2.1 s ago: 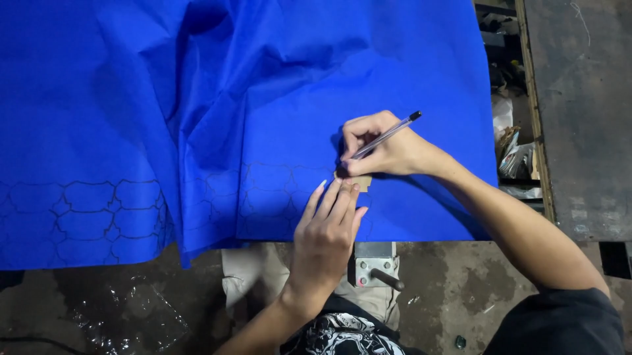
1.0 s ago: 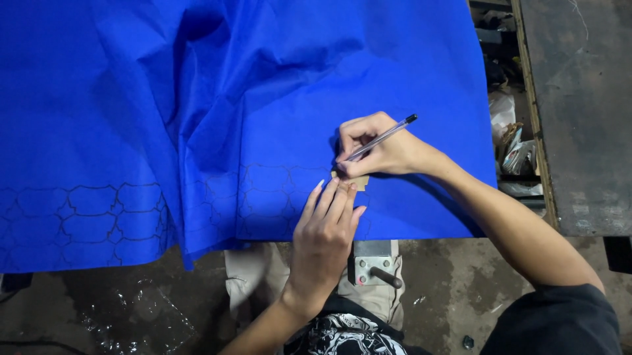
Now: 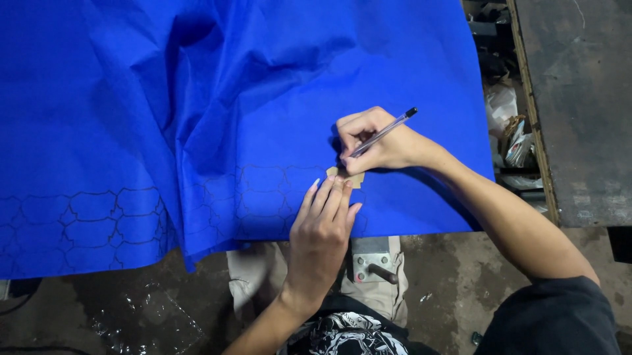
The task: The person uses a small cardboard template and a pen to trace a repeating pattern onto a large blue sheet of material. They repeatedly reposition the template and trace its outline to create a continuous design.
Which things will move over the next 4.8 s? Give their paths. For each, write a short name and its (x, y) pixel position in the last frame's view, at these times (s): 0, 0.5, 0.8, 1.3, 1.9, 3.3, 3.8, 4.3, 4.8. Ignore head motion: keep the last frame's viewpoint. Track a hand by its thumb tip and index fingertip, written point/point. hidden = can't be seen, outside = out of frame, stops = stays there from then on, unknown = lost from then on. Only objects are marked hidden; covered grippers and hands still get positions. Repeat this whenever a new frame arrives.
small brown cardboard template: (345, 177) (347, 178) (347, 178) (349, 178) (350, 177) (351, 178) (353, 180) (367, 212) (393, 207)
clear ballpoint pen with black end: (379, 135) (381, 137) (384, 137) (387, 131) (382, 134) (409, 140) (434, 133) (455, 202) (446, 211)
left hand: (360, 205)/(350, 179) (360, 206)/(352, 180) (361, 206)/(353, 179) (361, 208)/(355, 181) (361, 208)/(355, 180) (368, 206)/(356, 182) (365, 208)/(358, 185) (373, 242)/(372, 217) (382, 228)/(389, 210)
right hand: (344, 162)/(363, 155) (344, 161)/(359, 159) (345, 163)/(363, 160) (357, 172)/(377, 155) (350, 166)/(361, 159) (369, 166)/(380, 161) (381, 153)/(389, 147) (417, 189)/(405, 191) (397, 216)/(399, 202)

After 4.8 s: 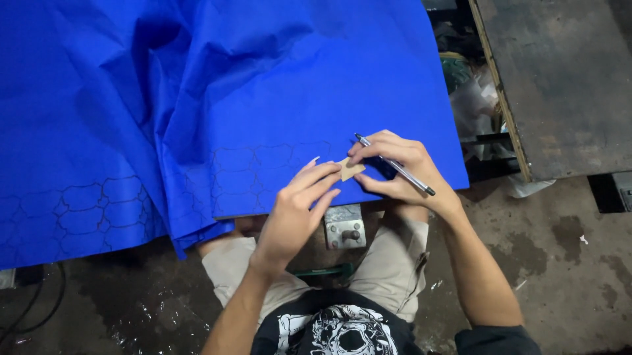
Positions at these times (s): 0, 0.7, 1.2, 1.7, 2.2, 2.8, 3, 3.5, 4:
small brown cardboard template: (348, 169) (351, 180) (352, 189) (350, 190) stops
clear ballpoint pen with black end: (395, 165) (392, 171) (390, 176) (390, 178) (388, 177) (387, 177) (388, 177) (392, 178) (398, 186)
left hand: (341, 190)/(346, 172) (324, 175)/(334, 142) (338, 199)/(342, 155) (338, 207)/(343, 154) (336, 206)/(340, 153) (337, 206)/(336, 146) (342, 203)/(340, 151) (346, 201)/(344, 158) (345, 204)/(329, 133)
right hand: (352, 176)/(350, 162) (354, 190)/(352, 172) (355, 202)/(351, 184) (352, 204)/(351, 186) (353, 204)/(354, 188) (354, 203)/(358, 189) (353, 203)/(358, 189) (353, 199)/(359, 188) (350, 198)/(360, 185)

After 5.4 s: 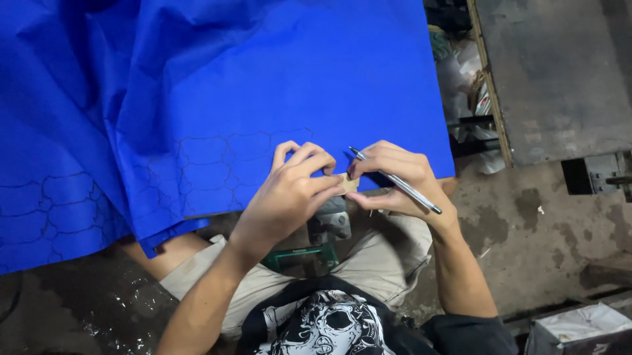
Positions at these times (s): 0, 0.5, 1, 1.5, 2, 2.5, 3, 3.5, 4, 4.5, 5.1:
clear ballpoint pen with black end: (395, 179) (406, 184) (406, 182) (403, 181) (427, 168) (428, 173) (418, 175) (418, 179) (420, 178) (420, 182) (421, 185)
left hand: (342, 190)/(337, 189) (341, 187)/(338, 189) (340, 185)/(341, 185) (339, 186)/(339, 150) (344, 187)/(342, 186) (344, 188)/(350, 186) (344, 189)/(355, 188) stops
right hand: (346, 191)/(353, 179) (356, 192)/(362, 180) (354, 190)/(360, 179) (352, 191)/(359, 179) (391, 151)/(375, 150) (384, 166)/(381, 170) (370, 187)/(377, 186) (368, 183)/(379, 188) (369, 183)/(385, 189) (371, 188)/(388, 193) (371, 184)/(389, 192)

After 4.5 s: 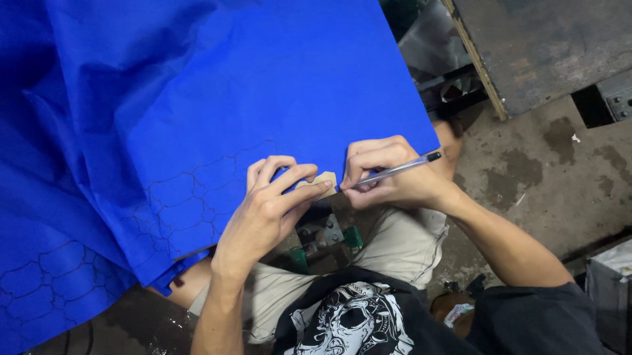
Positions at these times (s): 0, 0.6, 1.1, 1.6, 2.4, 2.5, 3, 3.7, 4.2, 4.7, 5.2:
clear ballpoint pen with black end: (390, 172) (392, 175) (392, 175) (392, 143) (383, 152) (385, 155) (384, 151) (386, 156) (387, 159) (397, 141) (376, 146)
right hand: (341, 190)/(359, 192) (340, 186)/(360, 191) (339, 188)/(361, 192) (341, 173)/(351, 174) (334, 175)/(344, 174) (334, 174)/(343, 173) (336, 172)/(344, 170) (336, 172)/(347, 173) (335, 169)/(347, 171) (348, 150)/(360, 155) (323, 164)/(336, 168)

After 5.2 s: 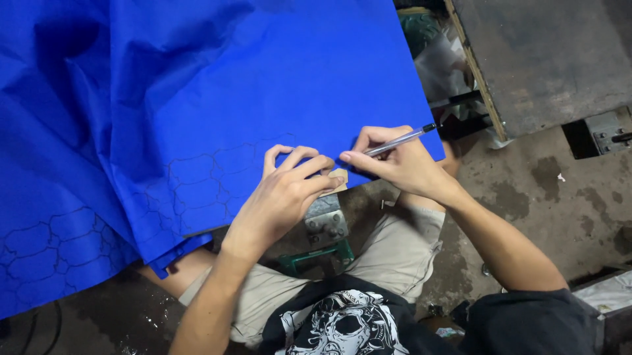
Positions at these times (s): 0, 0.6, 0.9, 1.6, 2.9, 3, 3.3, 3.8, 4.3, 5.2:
clear ballpoint pen with black end: (392, 145) (386, 148) (385, 151) (384, 150) (363, 179) (362, 180) (356, 184) (353, 185) (351, 185) (348, 183)
left hand: (333, 189)/(334, 190) (331, 188)/(333, 188) (332, 187)/(333, 188) (332, 186)/(334, 188) (326, 183)/(329, 178) (325, 182)/(328, 178) (327, 184)/(332, 178) stops
right hand: (341, 157)/(352, 162) (339, 157)/(353, 164) (339, 159)/(352, 164) (340, 153)/(362, 163) (322, 193)/(323, 190) (320, 192)/(320, 190) (312, 197)/(315, 196) (307, 196)/(312, 198) (309, 196)/(312, 198) (303, 200)/(311, 202)

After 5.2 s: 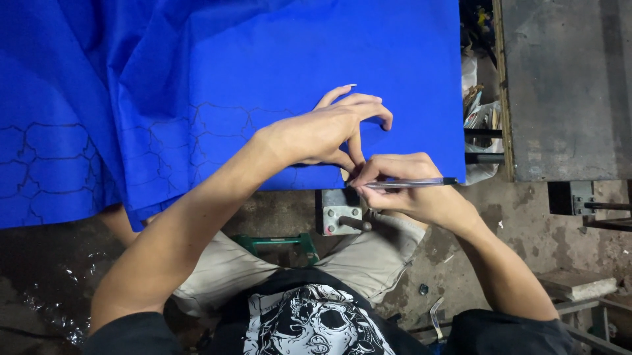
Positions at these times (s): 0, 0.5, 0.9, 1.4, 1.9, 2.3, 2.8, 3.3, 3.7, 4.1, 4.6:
clear ballpoint pen with black end: (404, 183) (406, 191) (408, 192) (460, 171) (437, 183) (437, 178) (443, 148) (389, 125) (387, 125) (382, 124) (412, 125)
left hand: (356, 176)/(367, 172) (356, 178)/(367, 173) (357, 178)/(367, 173) (364, 180)/(372, 174) (368, 177)/(373, 189) (363, 173)/(353, 168) (357, 177)/(339, 141) (368, 169)/(333, 124) (370, 167)/(334, 123) (367, 169)/(333, 120) (359, 173)/(340, 147)
right hand: (351, 188)/(356, 192) (352, 189)/(358, 193) (354, 190)/(362, 197) (399, 158)/(405, 157) (385, 172)/(391, 163) (384, 171)/(389, 161) (392, 145)/(373, 139) (348, 158)/(344, 157) (346, 160)/(343, 161) (344, 161)/(357, 170) (363, 145)/(362, 149)

